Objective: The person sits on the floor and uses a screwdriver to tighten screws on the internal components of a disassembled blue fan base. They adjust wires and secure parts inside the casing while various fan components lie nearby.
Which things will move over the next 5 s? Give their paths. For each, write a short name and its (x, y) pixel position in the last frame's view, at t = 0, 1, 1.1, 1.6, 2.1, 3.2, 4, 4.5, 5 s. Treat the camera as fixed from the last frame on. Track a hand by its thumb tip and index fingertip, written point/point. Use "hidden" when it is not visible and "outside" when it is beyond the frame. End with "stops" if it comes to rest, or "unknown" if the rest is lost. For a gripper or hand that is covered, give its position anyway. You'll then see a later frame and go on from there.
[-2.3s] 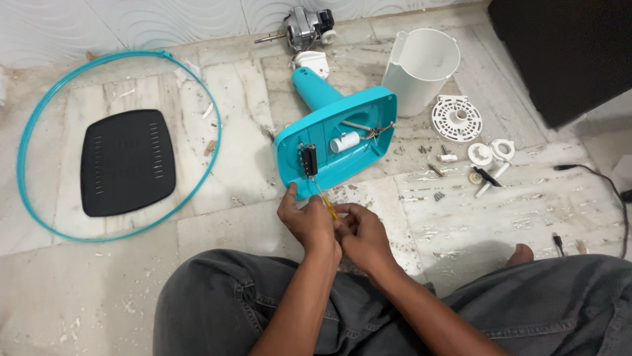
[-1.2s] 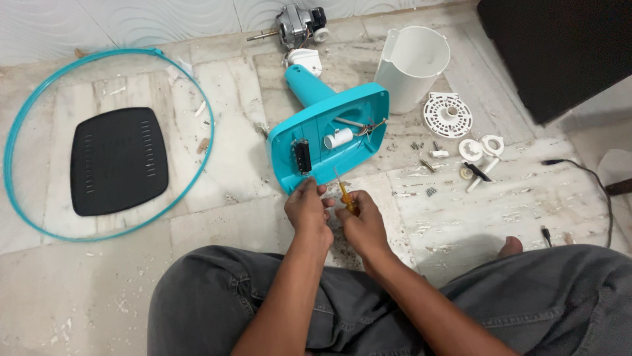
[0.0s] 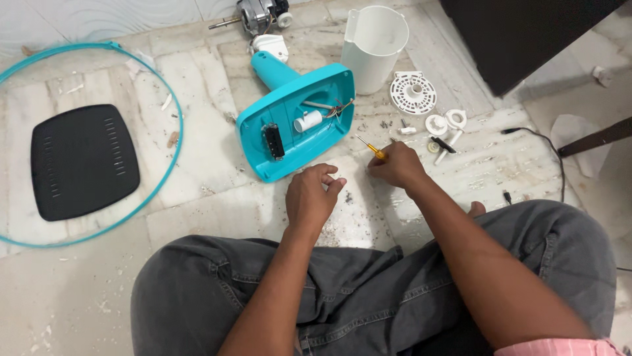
yellow-handled screwdriver: (375, 150) (377, 147) (375, 148) (376, 147) (403, 98) (367, 123) (325, 143) stops
left hand: (344, 181)/(335, 170) (338, 179)/(330, 170) (337, 179)/(331, 170) (335, 175)/(327, 170) (331, 154)/(326, 158) (301, 132)/(292, 107) (300, 133)/(302, 114) (300, 132)/(305, 114) (296, 136)/(304, 114)
right hand: (372, 173)/(375, 169) (379, 168)/(377, 161) (380, 166)/(376, 160) (378, 165)/(377, 158) (389, 100)/(387, 94) (351, 125)/(354, 139) (329, 158)/(333, 154) (326, 159)/(329, 159) (332, 157)/(329, 160)

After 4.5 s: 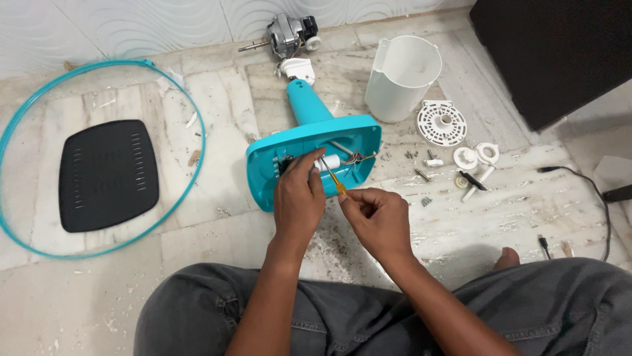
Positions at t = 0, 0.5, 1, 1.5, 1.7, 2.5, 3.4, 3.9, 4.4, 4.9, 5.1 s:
yellow-handled screwdriver: (338, 183) (341, 183) (338, 184) (336, 184) (336, 183) (336, 183) (335, 182) (338, 193) (340, 191) (348, 198) (345, 196)
white cylindrical capacitor: (328, 162) (328, 163) (327, 164) (328, 164) (327, 163) (329, 164) (333, 162) (332, 160) (331, 162) (341, 168) (338, 171)
left hand: (316, 168)/(322, 149) (312, 171)/(321, 149) (312, 173)/(321, 149) (312, 172)/(322, 149) (312, 172)/(321, 147) (315, 175)/(326, 153) (326, 163)/(324, 152) (329, 162)/(321, 148) (334, 166)/(322, 150) (340, 166)/(333, 155) (321, 172)/(331, 156)
right hand: (342, 197)/(345, 196) (348, 195)/(345, 197) (347, 195)/(343, 215) (347, 196)/(338, 210) (348, 195)/(338, 206) (339, 192)/(339, 197) (343, 196)/(330, 191) (332, 199)/(348, 185) (348, 202)/(344, 201) (348, 201)/(348, 191) (340, 202)/(350, 190)

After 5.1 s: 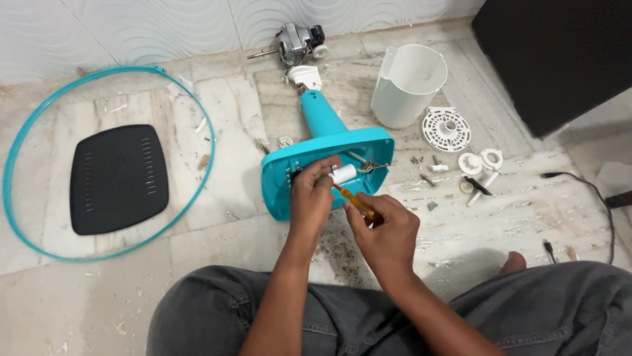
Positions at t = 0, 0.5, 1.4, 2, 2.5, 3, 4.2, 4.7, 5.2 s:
yellow-handled screwdriver: (353, 199) (360, 194) (357, 195) (354, 196) (347, 193) (348, 197) (343, 203) (357, 212) (368, 174)
left hand: (327, 175)/(337, 160) (337, 177)/(336, 157) (336, 176)/(337, 156) (336, 176)/(338, 156) (343, 169)/(335, 155) (339, 171)/(334, 152) (334, 177)/(333, 151) stops
right hand: (348, 204)/(357, 193) (359, 201)/(370, 195) (354, 205)/(365, 196) (352, 208)/(355, 199) (359, 212)/(344, 204) (361, 206)/(356, 202) (345, 213)/(352, 201) (357, 216)/(355, 193) (342, 178)/(345, 178)

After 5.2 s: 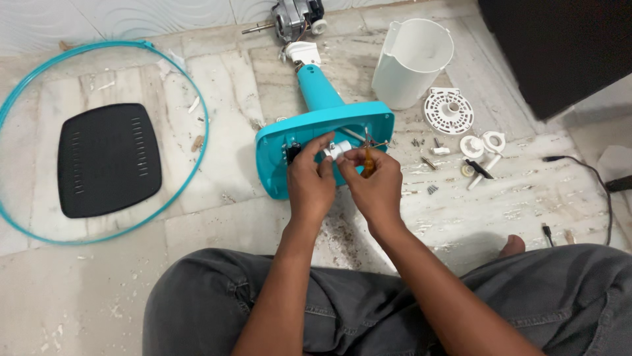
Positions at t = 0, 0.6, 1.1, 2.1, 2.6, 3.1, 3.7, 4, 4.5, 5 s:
yellow-handled screwdriver: (368, 156) (359, 144) (395, 144) (416, 164) (407, 173) (409, 172) (416, 160) (419, 162) (473, 149) (579, 164)
white cylindrical capacitor: (340, 149) (332, 147) (336, 151) (339, 156) (338, 156) (339, 155) (354, 181) stops
left hand: (329, 158)/(331, 134) (322, 160)/(329, 134) (328, 156)/(324, 132) (334, 157)/(330, 147) (333, 158)/(329, 147) (333, 157)/(331, 147) (342, 175)/(338, 163) (334, 155)/(325, 159) (410, 148)/(392, 130) (504, 102)/(464, 77)
right hand: (341, 160)/(344, 161) (334, 149)/(334, 150) (360, 160)/(364, 160) (411, 181)/(409, 178) (404, 195)/(403, 190) (406, 196)/(410, 192) (406, 167)/(407, 171) (426, 137)/(411, 153) (485, 125)/(447, 123) (594, 148)/(601, 99)

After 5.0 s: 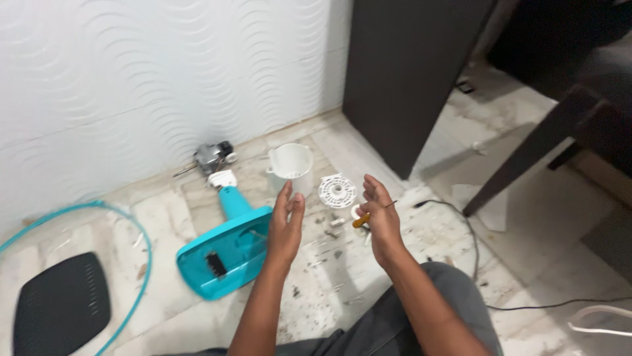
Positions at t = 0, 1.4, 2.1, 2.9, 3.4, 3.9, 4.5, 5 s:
yellow-handled screwdriver: (367, 216) (248, 258) (95, 335) outside outside outside outside (211, 274)
left hand: (301, 196)/(289, 182) (128, 237)/(138, 230) outside outside outside outside outside (91, 275)/(105, 265)
right hand: (365, 206)/(366, 176) (222, 210)/(217, 206) (34, 298)/(37, 295) outside outside outside outside (170, 249)/(171, 256)

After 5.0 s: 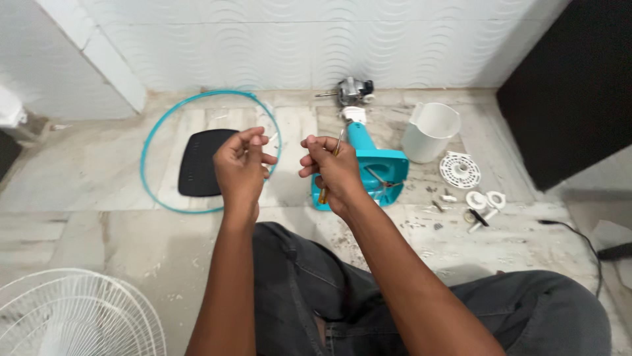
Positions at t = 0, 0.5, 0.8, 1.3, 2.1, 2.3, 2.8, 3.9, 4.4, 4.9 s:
yellow-handled screwdriver: (331, 173) (383, 170) (398, 194) (447, 195) (408, 211) (379, 202) (375, 181) (406, 175) (389, 190) (382, 194)
white cylindrical capacitor: (351, 200) (351, 200) (351, 200) (351, 200) (351, 200) (351, 200) (351, 195) (348, 194) (346, 184) (339, 168)
left hand: (259, 133)/(263, 132) (329, 142)/(330, 156) (353, 145)/(351, 158) (389, 159)/(390, 160) (354, 183)/(350, 182) (344, 185)/(333, 189) (343, 192)/(337, 187) (341, 200)/(339, 192) (341, 184)/(338, 182) (340, 167)/(334, 162)
right hand: (308, 140)/(304, 147) (358, 152)/(356, 155) (392, 140)/(387, 164) (430, 175)/(434, 171) (393, 190)/(392, 190) (369, 197)/(368, 190) (363, 186)/(364, 186) (395, 186)/(400, 185) (388, 204)/(391, 201) (384, 206)/(389, 201)

